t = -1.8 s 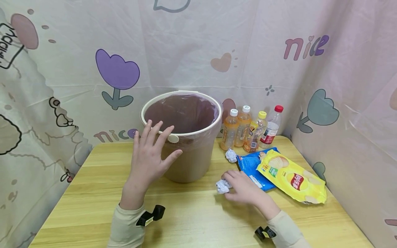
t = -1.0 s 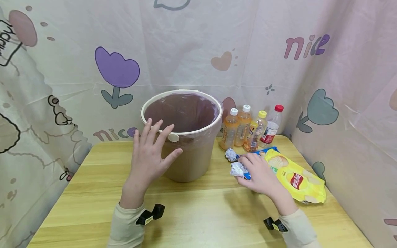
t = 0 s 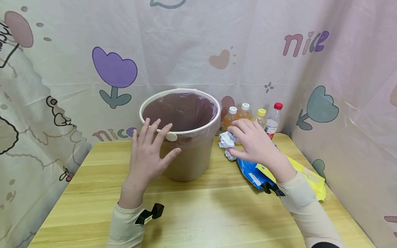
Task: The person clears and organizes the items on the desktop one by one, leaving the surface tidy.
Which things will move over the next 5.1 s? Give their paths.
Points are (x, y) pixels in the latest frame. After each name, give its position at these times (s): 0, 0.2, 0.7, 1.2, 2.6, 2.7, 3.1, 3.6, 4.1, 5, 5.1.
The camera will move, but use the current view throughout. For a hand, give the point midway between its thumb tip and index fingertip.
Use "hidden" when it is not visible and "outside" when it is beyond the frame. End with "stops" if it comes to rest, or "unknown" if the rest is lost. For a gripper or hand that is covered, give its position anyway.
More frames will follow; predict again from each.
crumpled white paper ball: (226, 141) (224, 133) (213, 114) (197, 104) hidden hidden hidden hidden hidden hidden hidden
right hand: (225, 140) (222, 133) (209, 113) (192, 104) (197, 106) (200, 107) (217, 111) (230, 126) (231, 143) (226, 155) (226, 156)

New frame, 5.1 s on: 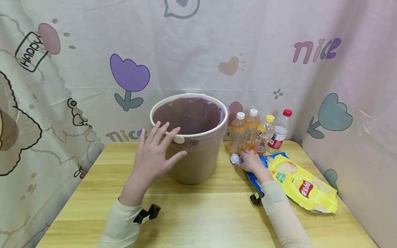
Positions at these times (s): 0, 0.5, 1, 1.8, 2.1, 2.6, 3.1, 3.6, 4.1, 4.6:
crumpled white paper ball: (236, 159) (233, 161) (233, 162) (234, 157) (236, 154) (235, 135) (221, 113) (205, 103) (193, 111) (193, 114)
right hand: (233, 160) (230, 162) (230, 163) (232, 159) (233, 156) (234, 136) (222, 114) (204, 105) (192, 112) (191, 115)

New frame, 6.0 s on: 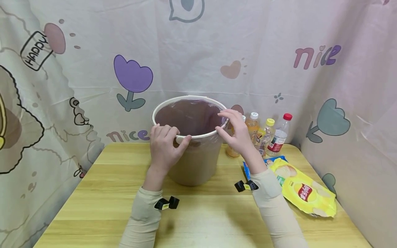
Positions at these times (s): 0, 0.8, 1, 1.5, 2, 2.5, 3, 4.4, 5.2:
yellow Lay's chip bag: (301, 189) (301, 189) (301, 189) (301, 189) (301, 189) (301, 189) (292, 177) (285, 168) (285, 166)
right hand: (214, 121) (260, 153) (272, 158) (287, 173) (311, 192) (334, 205) (330, 207) (308, 192) (304, 185)

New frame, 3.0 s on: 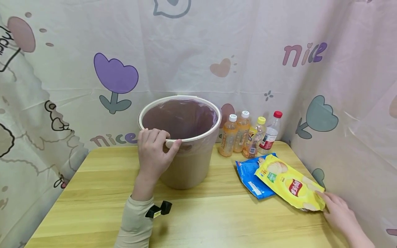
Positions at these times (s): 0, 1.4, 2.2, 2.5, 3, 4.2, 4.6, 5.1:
yellow Lay's chip bag: (290, 183) (283, 173) (282, 170) (283, 169) (287, 168) (290, 158) (300, 149) (302, 134)
right hand: (320, 202) (300, 189) (296, 182) (295, 182) (301, 179) (319, 161) (331, 151) (333, 132)

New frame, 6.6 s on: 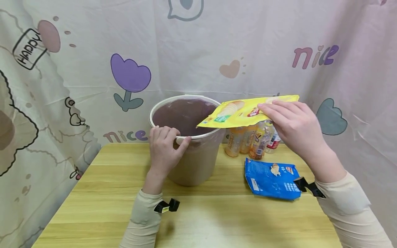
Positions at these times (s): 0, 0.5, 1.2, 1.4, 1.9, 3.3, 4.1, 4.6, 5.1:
yellow Lay's chip bag: (247, 112) (229, 119) (217, 120) (215, 119) (215, 128) stops
blue snack bag: (272, 179) (272, 179) (272, 179) (272, 179) (272, 179) (272, 179) (276, 175) (278, 175) (279, 172)
right hand: (261, 114) (242, 125) (230, 127) (227, 125) (225, 123) (243, 166) (242, 178) (248, 179) (254, 176)

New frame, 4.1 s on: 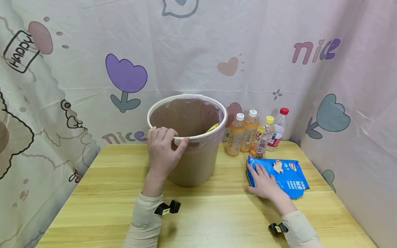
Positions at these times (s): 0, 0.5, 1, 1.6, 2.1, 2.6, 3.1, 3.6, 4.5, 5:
blue snack bag: (277, 176) (278, 176) (280, 173) (283, 170) (276, 163) (266, 163) (271, 155) (276, 146) (277, 117) (267, 116)
right hand: (243, 177) (249, 179) (254, 175) (260, 168) (265, 164) (274, 156) (286, 153) (298, 140) (312, 111) (297, 114)

